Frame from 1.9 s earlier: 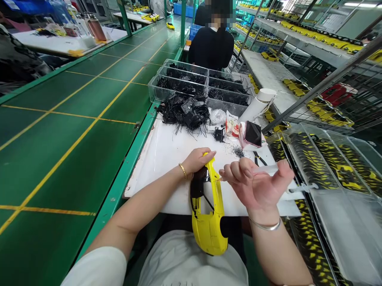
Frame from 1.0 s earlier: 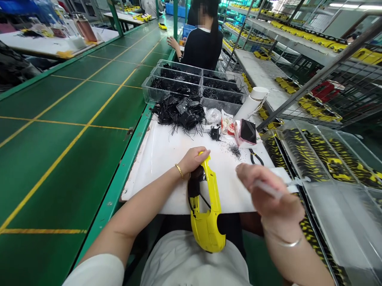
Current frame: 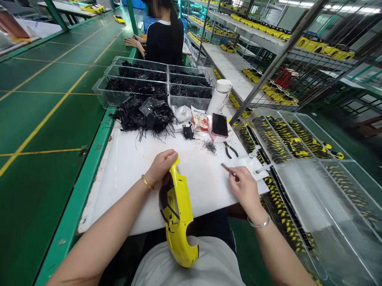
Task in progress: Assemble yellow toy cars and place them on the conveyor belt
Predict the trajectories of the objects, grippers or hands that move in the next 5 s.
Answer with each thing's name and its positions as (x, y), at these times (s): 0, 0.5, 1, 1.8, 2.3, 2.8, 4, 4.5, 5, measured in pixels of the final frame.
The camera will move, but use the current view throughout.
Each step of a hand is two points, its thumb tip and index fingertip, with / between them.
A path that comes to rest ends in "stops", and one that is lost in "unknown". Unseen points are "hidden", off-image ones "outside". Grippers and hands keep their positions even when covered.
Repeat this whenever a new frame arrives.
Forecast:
metal tweezers: (229, 170) (231, 156) (229, 155) (200, 155) (200, 160) (199, 162) (199, 159) (215, 180) (210, 188)
left hand: (178, 154)/(175, 162) (179, 153)/(176, 162) (180, 153)/(177, 161) (176, 149)/(178, 158) (174, 149)/(173, 159) (174, 148)/(173, 159) (174, 147)/(172, 158) (179, 163)/(184, 163) (177, 162)/(184, 168)
right hand: (229, 173)/(227, 170) (217, 153)/(219, 155) (216, 154)/(218, 154) (186, 157)/(188, 154) (184, 161)/(186, 158) (183, 162)/(183, 159) (183, 159)/(185, 157) (197, 178)/(201, 177) (195, 187)/(199, 188)

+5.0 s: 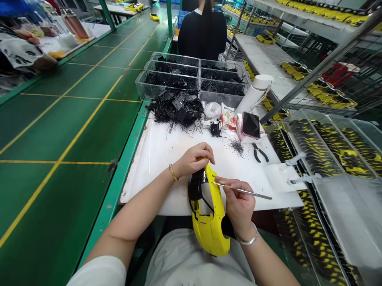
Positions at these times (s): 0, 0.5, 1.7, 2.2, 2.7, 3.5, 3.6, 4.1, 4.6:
yellow toy car body: (209, 211) (209, 211) (210, 211) (210, 211) (208, 209) (207, 204) (206, 206) (208, 187) (210, 184)
clear glue syringe: (305, 180) (305, 180) (305, 180) (305, 180) (305, 180) (305, 180) (305, 180) (305, 180) (315, 187)
metal tweezers: (244, 191) (246, 189) (246, 182) (247, 181) (267, 190) (260, 181) stops
left hand: (209, 159)/(215, 165) (207, 160)/(212, 167) (212, 177)/(211, 171) (213, 178)/(211, 170) (216, 186)/(210, 171) (206, 159)/(215, 156) (196, 152)/(207, 145) (197, 181)/(192, 174) (194, 211)/(185, 172)
right hand: (226, 187)/(231, 188) (228, 186)/(233, 187) (226, 182)/(230, 180) (225, 182)/(230, 181) (242, 184)/(247, 184) (218, 191)/(209, 193) (215, 192)/(205, 193) (258, 197)/(251, 182) (338, 185)/(318, 181)

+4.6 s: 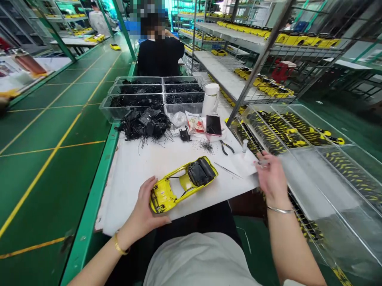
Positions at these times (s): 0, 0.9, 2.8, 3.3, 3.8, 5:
yellow toy car body: (183, 184) (166, 189) (170, 187) (176, 192) stops
clear glue syringe: (263, 163) (179, 176) hidden (263, 160) stops
black plastic interior piece: hidden hidden hidden (154, 130) (148, 124) (187, 166)
left hand: (169, 213)/(157, 179) (163, 211)/(152, 179) (155, 202)/(148, 174) (152, 137)/(149, 130) (145, 126)/(144, 123) (172, 194)/(182, 184)
right hand: (274, 157)/(265, 158) (181, 167)/(172, 164) unknown

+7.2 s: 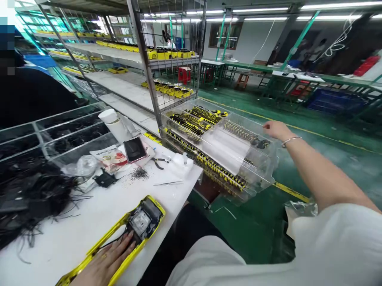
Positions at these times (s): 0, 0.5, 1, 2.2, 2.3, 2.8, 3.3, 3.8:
yellow toy car body: (119, 245) hidden hidden (98, 258) (98, 259) (99, 258) (99, 267) (117, 252)
yellow and black dashboard piece: hidden (263, 135) (238, 137) outside outside outside outside outside
right hand: (260, 128)/(261, 128) (262, 125)/(264, 130) (244, 134)/(237, 133) outside/(52, 285) outside outside outside (136, 275)/(154, 283)

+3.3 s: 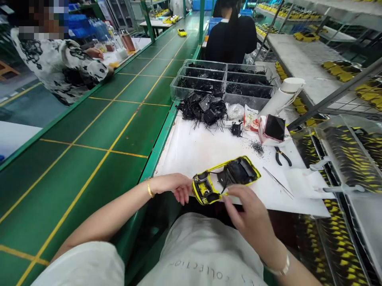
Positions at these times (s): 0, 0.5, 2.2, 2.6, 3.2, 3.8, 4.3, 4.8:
yellow toy car body: (226, 180) (227, 181) (114, 141) (112, 149) (107, 171) stops
clear glue syringe: (343, 189) (343, 189) (352, 194) (342, 209) (227, 165) (222, 166) (221, 173) (222, 175)
black-handled pliers: (282, 156) (282, 156) (282, 156) (282, 156) (283, 153) (277, 160) (239, 190) (240, 189)
yellow and black dashboard piece: (206, 186) (209, 198) hidden hidden hidden hidden hidden hidden
left hand: (199, 179)/(195, 187) (211, 189)/(205, 190) (144, 155)/(129, 155) unknown
right hand: (222, 195)/(220, 191) (221, 202)/(220, 218) (331, 189)/(324, 183) (315, 192)/(308, 188) (280, 158)/(280, 152) (278, 162)/(285, 157) (238, 199)/(235, 191) (243, 202)/(233, 184)

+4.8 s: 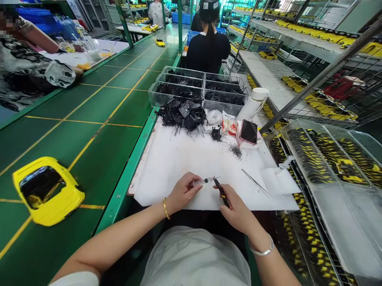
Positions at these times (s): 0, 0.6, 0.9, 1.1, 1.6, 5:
clear glue syringe: (202, 182) (202, 192) (203, 192) (203, 196) (199, 178) hidden
black-handled pliers: (221, 193) (220, 203) (221, 202) (229, 199) (308, 207) (211, 178)
left hand: (201, 185)/(201, 182) (204, 191)/(205, 199) (208, 198)/(205, 193) (206, 188)/(208, 200) (201, 182)/(199, 177) (150, 135)/(158, 144)
right hand: (225, 206)/(214, 190) (226, 218)/(214, 208) (228, 218)/(216, 206) (231, 216)/(220, 203) (302, 208)/(295, 199) (173, 163)/(182, 157)

